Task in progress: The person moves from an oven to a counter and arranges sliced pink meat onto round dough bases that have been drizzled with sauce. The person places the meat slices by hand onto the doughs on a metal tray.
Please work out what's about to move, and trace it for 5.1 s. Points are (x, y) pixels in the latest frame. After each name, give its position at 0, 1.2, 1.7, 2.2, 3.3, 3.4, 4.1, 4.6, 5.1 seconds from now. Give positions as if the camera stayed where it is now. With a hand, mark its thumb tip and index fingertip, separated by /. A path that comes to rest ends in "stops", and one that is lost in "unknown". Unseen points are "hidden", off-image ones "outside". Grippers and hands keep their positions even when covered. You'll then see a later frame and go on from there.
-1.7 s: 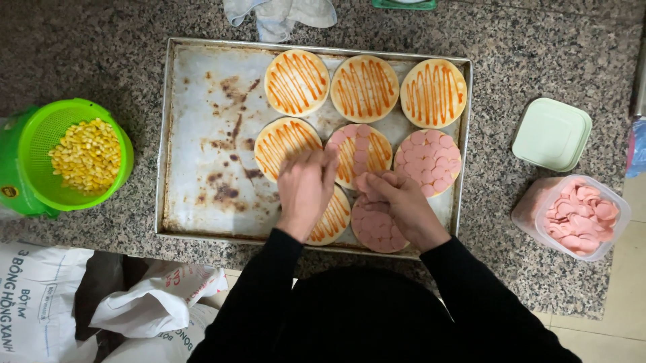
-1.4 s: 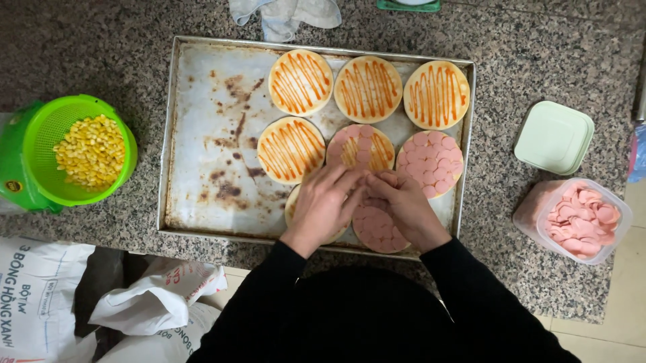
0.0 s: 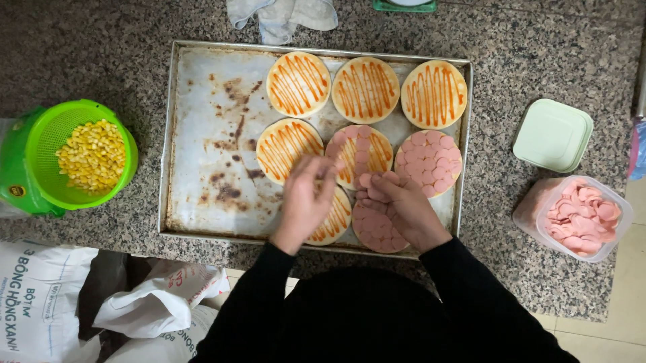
first handful of pink meat slices: (374, 188) (371, 194) (385, 192) (391, 189) (373, 194) (373, 194) (384, 179) stops
round pink meat slice: hidden (361, 190) (330, 169) (338, 174) hidden hidden hidden hidden hidden
round pink meat slice: hidden hidden hidden hidden hidden (366, 186) (349, 143) stops
left hand: (337, 169)/(340, 168) (361, 188)/(361, 177) (335, 172)/(331, 178) (347, 179)/(341, 181) (367, 187)/(365, 181) (366, 186)/(363, 180) (355, 149)/(354, 147) (352, 142)/(345, 140) (377, 177)/(371, 172)
right hand: (370, 173)/(369, 184) (365, 190)/(366, 192) (386, 174)/(372, 180) (403, 165)/(378, 174) (372, 182)/(365, 187) (370, 186)/(366, 192) (381, 170)/(382, 178) (388, 169)/(379, 170) (394, 162)/(376, 162)

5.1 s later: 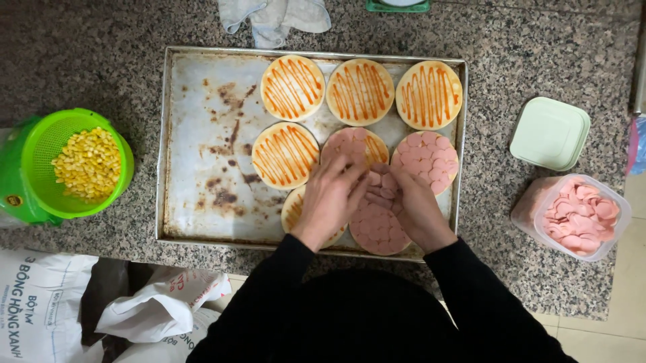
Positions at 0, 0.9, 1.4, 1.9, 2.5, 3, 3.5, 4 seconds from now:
first handful of pink meat slices: (382, 185) (377, 187) (376, 187) (380, 185) (374, 181) (370, 192) (381, 186) (376, 184)
round pink meat slice: hidden (366, 180) (357, 180) (343, 157) hidden hidden hidden hidden
round pink meat slice: hidden hidden hidden hidden (370, 177) (359, 184) (338, 170) hidden
left hand: (370, 180)/(364, 176) (360, 179)/(359, 177) (355, 179)/(348, 180) (349, 161)/(344, 163) (358, 170)/(350, 171) (352, 185)/(343, 184) (344, 170)/(339, 172) (350, 173)/(345, 170)
right hand: (387, 165)/(370, 165) (380, 169)/(365, 175) (377, 171)/(360, 179) (375, 180)/(367, 173) (375, 170)/(373, 182) (368, 180)/(358, 184) (383, 184)/(373, 167) (375, 173)/(370, 178)

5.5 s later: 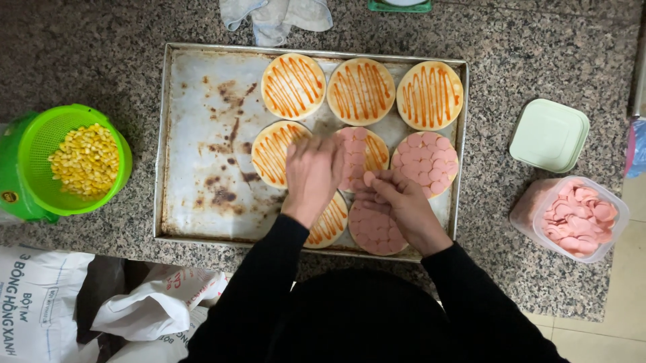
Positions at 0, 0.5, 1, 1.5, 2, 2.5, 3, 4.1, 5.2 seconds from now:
first handful of pink meat slices: (371, 182) (373, 188) (378, 187) (383, 192) (368, 209) (396, 215) (401, 191) (416, 187) (412, 182)
round pink meat slice: (369, 178) (330, 163) (335, 159) hidden hidden hidden hidden hidden hidden
round pink meat slice: hidden hidden hidden hidden (365, 207) (393, 211) (396, 184) (369, 132) hidden
left hand: (346, 153)/(340, 151) (332, 165)/(329, 167) (339, 162)/(333, 145) (377, 194)/(375, 183) (365, 215)/(361, 213) (390, 212)/(389, 209) (395, 183)/(391, 179) (377, 131)/(369, 131) (394, 160)/(397, 154)
right hand: (369, 179)/(365, 175) (373, 185)/(365, 174) (378, 191)/(369, 171) (387, 181)/(376, 165) (369, 204)/(359, 195) (391, 210)/(387, 206) (402, 186)/(399, 193) (416, 175)/(410, 182) (424, 174)/(410, 161)

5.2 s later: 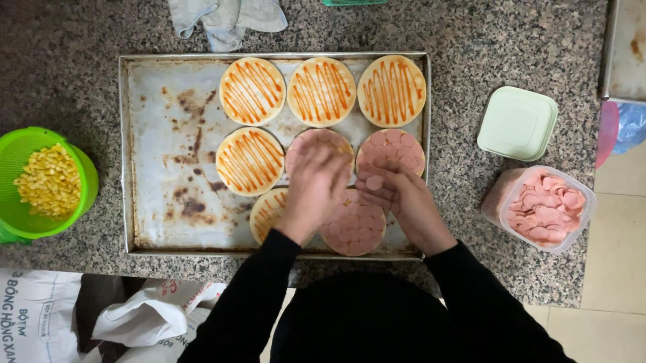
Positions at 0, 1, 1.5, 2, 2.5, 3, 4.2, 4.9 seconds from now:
second handful of pink meat slices: hidden hidden hidden hidden hidden hidden (516, 208) (547, 221)
left hand: (349, 165)/(352, 158) (349, 152)/(344, 153) (344, 146)/(337, 150) (341, 159)/(343, 153) (346, 169)/(350, 161) (420, 220)/(421, 211) (475, 248)/(473, 237) (467, 250)/(465, 238)
right hand: (384, 174)/(372, 161) (385, 171)/(370, 165) (384, 172)/(370, 165) (381, 175)/(367, 169) (400, 184)/(386, 177) (557, 208)/(553, 199) (504, 226)/(506, 199) (545, 224)/(549, 198)

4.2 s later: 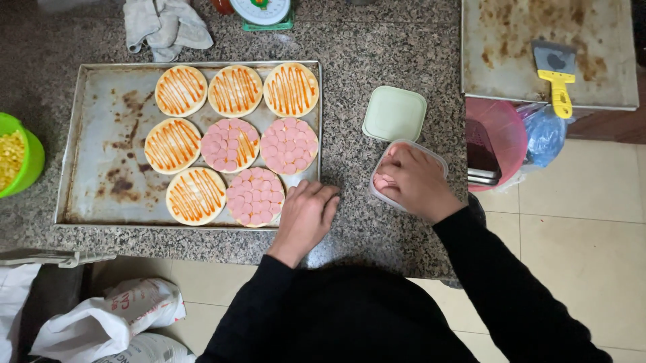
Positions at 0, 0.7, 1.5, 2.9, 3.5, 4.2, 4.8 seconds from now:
second handful of pink meat slices: (389, 176) (403, 180) (407, 176) (280, 166) (280, 157) (265, 153) (262, 154)
left hand: (338, 200)/(340, 193) (331, 201)/(333, 194) (305, 196)/(309, 190) (236, 158)/(235, 159) (251, 141)/(243, 143) (239, 136)/(234, 138) (238, 148)/(243, 139)
right hand: (380, 193)/(381, 170) (401, 182)/(404, 161) (409, 167)/(408, 160) (274, 158)/(274, 162) (274, 154)/(273, 157) (258, 148)/(263, 155) (252, 147)/(258, 154)

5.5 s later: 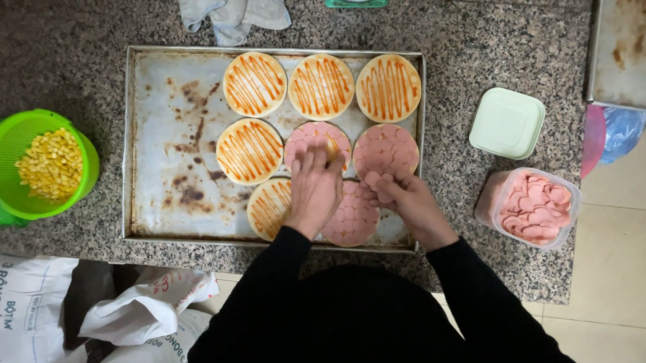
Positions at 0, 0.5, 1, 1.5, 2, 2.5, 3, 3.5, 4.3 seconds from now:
second handful of pink meat slices: (378, 183) (375, 183) (374, 185) (371, 190) (372, 190) (371, 190) (370, 190) (365, 193) (367, 200)
round pink meat slice: hidden hidden (365, 181) (333, 164) (326, 167) hidden hidden hidden hidden
left hand: (338, 173)/(343, 158) (339, 174)/(343, 158) (364, 185)/(363, 179) (339, 171)/(339, 170) (338, 169)/(330, 167) (336, 167)/(325, 166) (345, 167)/(330, 175) (356, 192)/(352, 183) (353, 196)/(350, 199)
right hand: (375, 179)/(370, 185) (374, 179)/(366, 180) (370, 181)/(365, 180) (365, 186)/(361, 185) (367, 184)/(364, 189) (368, 184)/(362, 190) (369, 184)/(360, 189) (361, 184)/(356, 190) (360, 182)/(355, 188)

